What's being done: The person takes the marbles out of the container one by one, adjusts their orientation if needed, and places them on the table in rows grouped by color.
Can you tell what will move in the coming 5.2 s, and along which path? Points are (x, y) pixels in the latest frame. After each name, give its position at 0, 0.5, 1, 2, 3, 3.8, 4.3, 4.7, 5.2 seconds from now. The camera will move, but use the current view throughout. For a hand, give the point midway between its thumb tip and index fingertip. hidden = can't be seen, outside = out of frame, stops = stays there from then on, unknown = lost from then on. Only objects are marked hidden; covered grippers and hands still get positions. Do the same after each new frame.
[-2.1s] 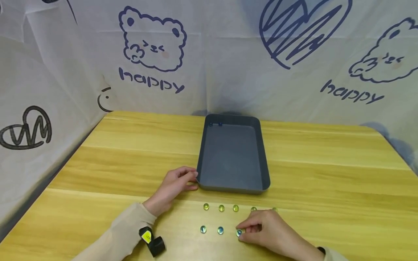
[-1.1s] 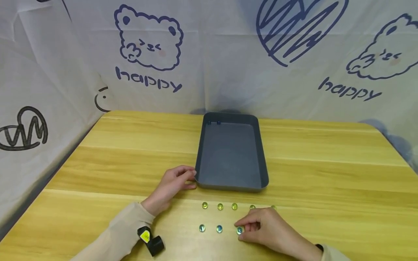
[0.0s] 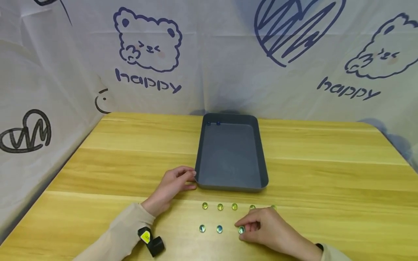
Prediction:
right hand: (233, 227) (233, 226) (234, 226) (236, 224) (230, 227) (232, 226) (242, 199) (236, 126) (221, 114)

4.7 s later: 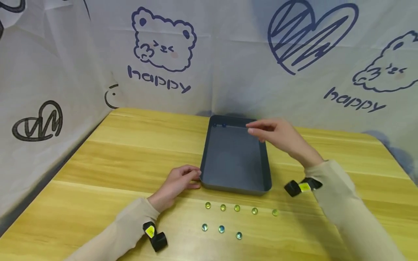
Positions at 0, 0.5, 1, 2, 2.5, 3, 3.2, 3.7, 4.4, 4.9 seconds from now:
blue flat glass marble: (224, 125) (224, 125) (224, 125) (222, 127) (219, 127) (220, 125) (222, 121) (232, 109) (258, 121) (265, 146)
right hand: (244, 129) (228, 117) (223, 122) (220, 126) (218, 128) (219, 126) (220, 120) (230, 110) (254, 121) (262, 145)

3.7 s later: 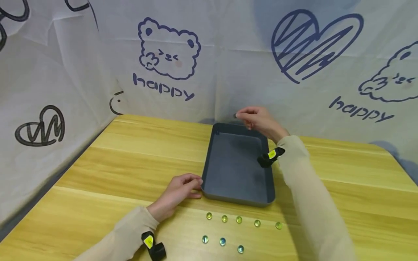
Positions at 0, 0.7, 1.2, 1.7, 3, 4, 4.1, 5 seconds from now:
blue flat glass marble: (236, 116) (262, 128) (269, 155) (283, 170) (272, 227) (267, 246) stops
right hand: (233, 117) (258, 129) (266, 153) (278, 169) (269, 221) (265, 239) (265, 240) (261, 241)

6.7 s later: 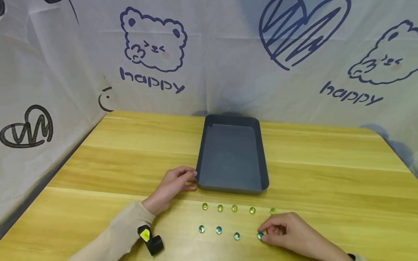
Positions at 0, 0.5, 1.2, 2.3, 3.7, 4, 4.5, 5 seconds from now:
right hand: (256, 230) (256, 231) (256, 231) (256, 230) (271, 186) (259, 129) (230, 96) (216, 105)

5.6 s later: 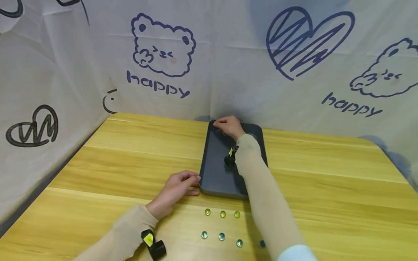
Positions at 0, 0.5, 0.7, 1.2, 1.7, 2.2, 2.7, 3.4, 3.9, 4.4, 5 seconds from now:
blue flat glass marble: (215, 130) (213, 131) (212, 132) (217, 128) (233, 114) (245, 121) (258, 149) (280, 202) (288, 234) (286, 242) (284, 245)
right hand: (213, 125) (212, 130) (210, 131) (216, 127) (230, 116) (242, 124) (254, 150) (275, 198) (284, 228) (281, 236) (279, 240)

